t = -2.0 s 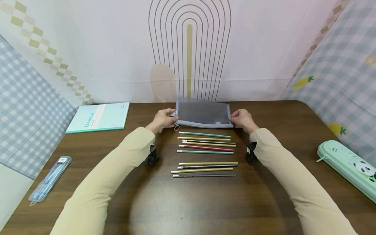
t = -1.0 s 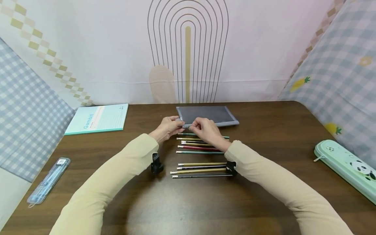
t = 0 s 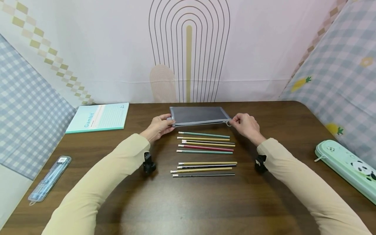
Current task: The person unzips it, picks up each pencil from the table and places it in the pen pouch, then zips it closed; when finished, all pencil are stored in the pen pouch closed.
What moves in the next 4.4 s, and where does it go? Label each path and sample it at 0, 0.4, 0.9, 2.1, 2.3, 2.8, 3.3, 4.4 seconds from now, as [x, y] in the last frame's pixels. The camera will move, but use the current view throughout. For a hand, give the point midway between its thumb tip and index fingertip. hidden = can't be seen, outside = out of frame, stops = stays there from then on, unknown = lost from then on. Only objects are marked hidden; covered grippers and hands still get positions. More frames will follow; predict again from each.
gray mesh zipper pouch: [199, 116] [199, 116] [200, 116] [205, 120] [206, 120] [206, 120] [206, 116] [214, 120]
left hand: [174, 118] [173, 118] [174, 117] [179, 118] [179, 118] [174, 117] [189, 124] [210, 123]
right hand: [233, 123] [237, 123] [241, 123] [234, 119] [235, 119] [233, 121] [232, 124] [213, 121]

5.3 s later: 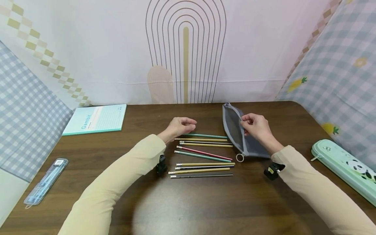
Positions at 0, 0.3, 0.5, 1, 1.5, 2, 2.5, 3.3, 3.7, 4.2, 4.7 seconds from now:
teal pencil: [202, 135] [202, 135] [198, 134] [193, 132] [211, 133] [228, 137] [234, 134] hidden hidden hidden hidden
left hand: [197, 125] [197, 131] [195, 134] [191, 133] [212, 135] [231, 135] [236, 135] [216, 127] [197, 134] [196, 139] [194, 139]

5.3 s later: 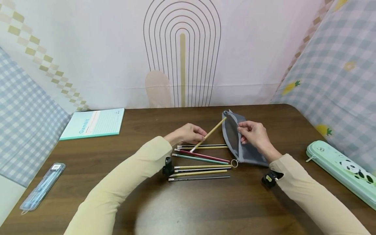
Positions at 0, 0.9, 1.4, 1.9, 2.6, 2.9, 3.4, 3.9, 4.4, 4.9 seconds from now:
yellow pencil: [209, 134] [231, 136] hidden hidden hidden hidden hidden hidden hidden hidden
black pencil: [203, 146] [203, 146] [203, 146] [203, 146] [203, 146] [203, 146] [201, 146] [206, 137] [225, 137] [231, 137]
left hand: [207, 138] [233, 137] [236, 138] [210, 134] [197, 144] [198, 146] [196, 148] [205, 139] [228, 138] [234, 136]

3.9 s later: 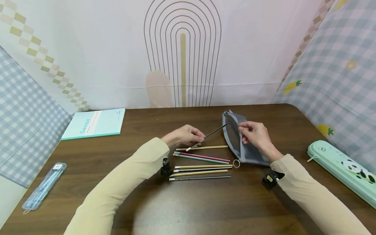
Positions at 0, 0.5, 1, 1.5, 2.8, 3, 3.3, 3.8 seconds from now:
black pencil: [207, 137] [226, 136] [231, 137] hidden hidden hidden hidden hidden
yellow pencil: [202, 148] hidden hidden hidden [202, 149] [200, 146] [195, 142] [201, 135]
left hand: [206, 139] [228, 138] [234, 136] [236, 136] [199, 148] [196, 147] [191, 144] [200, 139]

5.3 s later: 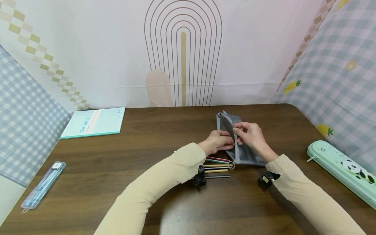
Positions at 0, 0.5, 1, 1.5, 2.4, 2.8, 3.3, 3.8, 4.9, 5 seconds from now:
red pencil: [217, 159] [217, 159] [217, 159] [203, 157] [198, 147] [211, 141] [221, 138] [229, 140] hidden hidden
left hand: [233, 137] [219, 143] [201, 153] [200, 156] [198, 148] [212, 142] [223, 137] [231, 136] [228, 136] [223, 139]

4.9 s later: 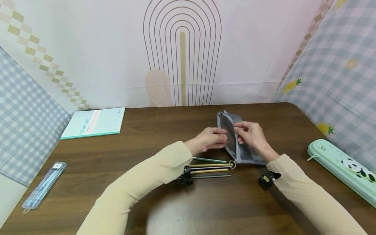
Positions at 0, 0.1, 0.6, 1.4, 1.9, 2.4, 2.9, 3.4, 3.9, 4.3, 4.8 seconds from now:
teal pencil: [206, 159] [206, 159] [206, 159] [197, 159] [196, 159] [195, 150] [203, 144] [217, 142] [225, 140] [228, 141] hidden
left hand: [228, 135] [223, 138] [200, 152] [199, 158] [196, 158] [196, 152] [204, 145] [221, 140] [228, 137] [230, 136] [232, 135]

